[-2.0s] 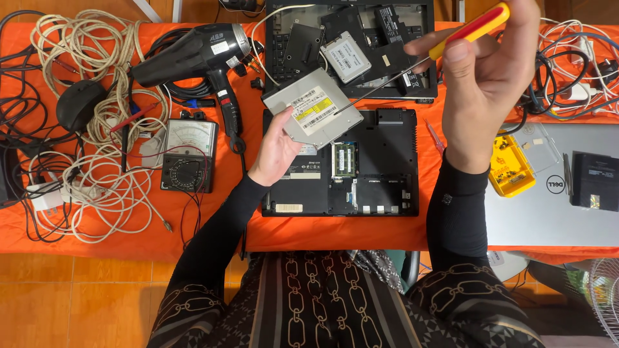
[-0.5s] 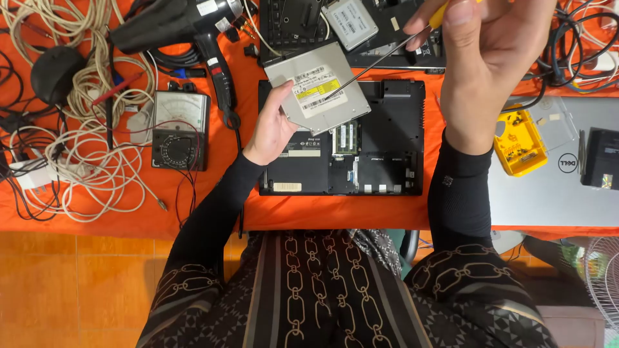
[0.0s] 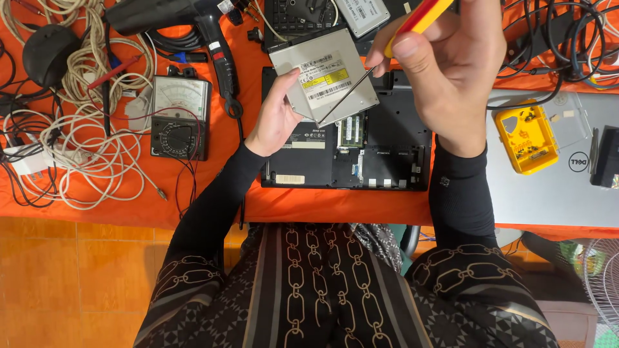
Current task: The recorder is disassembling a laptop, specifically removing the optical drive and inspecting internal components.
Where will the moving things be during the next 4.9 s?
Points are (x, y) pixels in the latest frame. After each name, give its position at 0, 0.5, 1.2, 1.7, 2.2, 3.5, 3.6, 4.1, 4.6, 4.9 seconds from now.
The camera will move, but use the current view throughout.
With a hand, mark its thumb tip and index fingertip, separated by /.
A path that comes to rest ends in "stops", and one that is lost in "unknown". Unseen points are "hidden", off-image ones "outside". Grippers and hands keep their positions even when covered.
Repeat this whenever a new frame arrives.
silver optical drive: (324, 77) (325, 78) (325, 79) (325, 79) (325, 79) (325, 80) (325, 80) (324, 79) (320, 68) (319, 65)
red and yellow screwdriver: (392, 49) (388, 51) (386, 52) (386, 53) (386, 56) (389, 56) (389, 56) (390, 50) (407, 29) (417, 16)
left hand: (289, 74)/(314, 64) (289, 75)/(316, 66) (292, 78)/(318, 70) (291, 78)/(316, 68) (291, 77)/(316, 69) (292, 78)/(316, 68) (291, 78)/(317, 69) (292, 78)/(318, 69) (313, 98)/(323, 76) (312, 97)/(322, 74)
right hand: (404, 45)/outside (398, 45)/outside (395, 46)/(412, 10) (396, 50)/(413, 6) (390, 48)/(412, 8) (399, 54)/(417, 8) (399, 53)/(418, 5) (401, 41)/(418, 6) (423, 20)/outside (437, 8)/outside

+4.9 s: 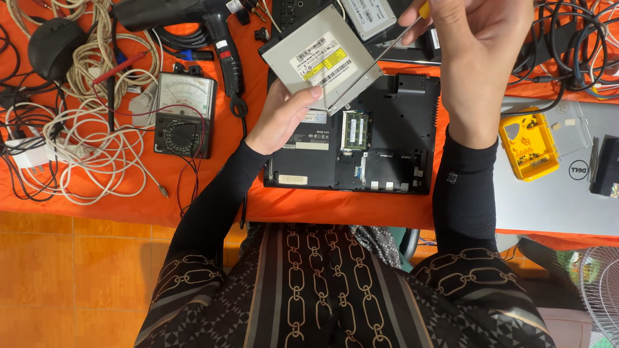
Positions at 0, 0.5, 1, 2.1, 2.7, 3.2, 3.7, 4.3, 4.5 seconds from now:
red and yellow screwdriver: (425, 12) (425, 9) (426, 7) (425, 4) (424, 5) (422, 5) (421, 6) (431, 2) (438, 1)
left hand: (315, 93)/(324, 69) (310, 88)/(324, 69) (309, 86)/(323, 66) (318, 99)/(320, 64) (321, 100)/(320, 62) (322, 108)/(322, 64) stops
right hand: (445, 4)/outside (446, 1)/outside (446, 1)/outside outside outside outside outside outside outside

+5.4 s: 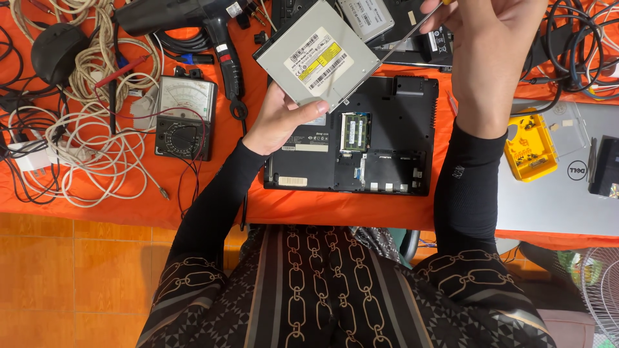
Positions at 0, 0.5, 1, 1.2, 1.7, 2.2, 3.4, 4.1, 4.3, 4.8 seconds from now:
silver optical drive: (317, 56) (325, 77) (339, 96) (339, 97) (339, 97) (338, 96) (336, 94) (332, 89) stops
red and yellow screwdriver: (445, 2) (451, 26) (415, 38) (410, 40) (404, 42) (403, 37) (377, 29) (437, 28) (424, 31) (413, 33)
left hand: (320, 109)/(318, 64) (312, 92)/(327, 78) (318, 105)/(337, 94) (319, 106)/(337, 95) (319, 106)/(337, 93) (318, 106)/(337, 93) (315, 105)/(334, 89) (303, 89)/(329, 78) stops
right hand: outside (476, 11)/outside (433, 17)/(443, 12) (426, 22)/(434, 16) (418, 22)/(428, 19) (422, 27)/(417, 24) (386, 12)/(371, 30) (462, 8)/(461, 11) (445, 14)/(447, 16) (429, 16)/(435, 19)

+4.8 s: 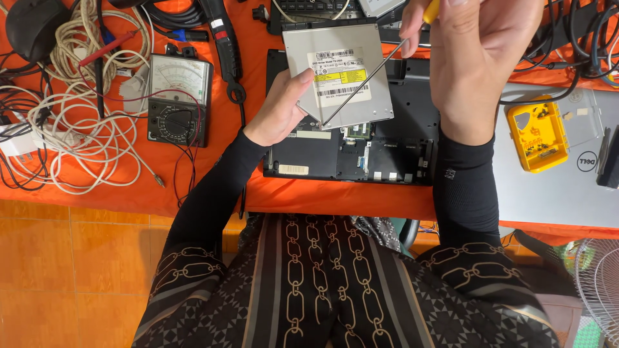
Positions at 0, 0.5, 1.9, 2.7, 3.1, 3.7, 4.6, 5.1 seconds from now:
silver optical drive: (338, 74) (332, 68) (325, 55) (321, 51) stops
red and yellow screwdriver: (431, 13) (426, 38) (398, 65) (392, 78) (394, 76) (383, 88) stops
left hand: (307, 74)/(335, 63) (307, 72)/(330, 62) (306, 61)/(324, 51) (305, 57)/(324, 49) (308, 58)/(325, 44) (311, 60)/(327, 48) (307, 56)/(326, 48) (304, 54)/(322, 45)
right hand: outside (447, 15)/outside (403, 69)/(411, 19) (384, 84)/(396, 49) (392, 81)/(400, 39) (372, 96)/(376, 59) (373, 99)/(370, 68) (368, 104)/(362, 70)

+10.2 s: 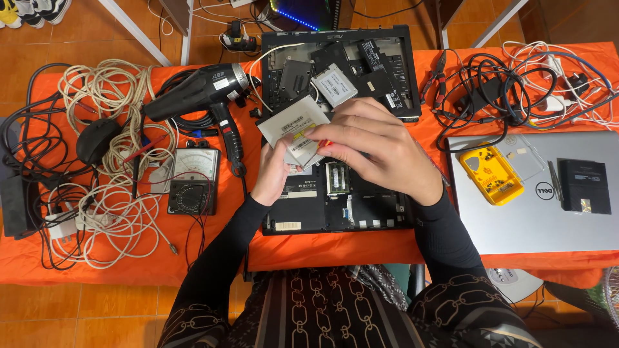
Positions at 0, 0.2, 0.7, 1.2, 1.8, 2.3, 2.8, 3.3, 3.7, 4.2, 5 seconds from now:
silver optical drive: (297, 131) (297, 131) (297, 131) (296, 132) (297, 132) (293, 121) (288, 112) (290, 107) (293, 109) (291, 109) (284, 104)
red and yellow screwdriver: (322, 145) (321, 145) (322, 146) (322, 144) (322, 144) (331, 136) (460, 89) (471, 173) (442, 195) (426, 199) hidden
left hand: (287, 136)/(298, 133) (287, 136)/(298, 133) (286, 136)/(298, 132) (287, 136)/(297, 133) (287, 136)/(298, 133) (281, 134)/(294, 123) (288, 141)/(288, 120) (308, 144)/(304, 121) (311, 148)/(307, 122) (309, 143)/(305, 120) (298, 136)/(294, 112)
right hand: (321, 154)/(314, 133) (321, 155)/(315, 134) (319, 157)/(311, 131) (321, 152)/(309, 128) (321, 151)/(309, 128) (330, 148)/(320, 120) (470, 102)/(496, 88) (472, 175)/(485, 185) (440, 196)/(441, 195) (408, 194)/(406, 186) (200, 309)/(193, 307)

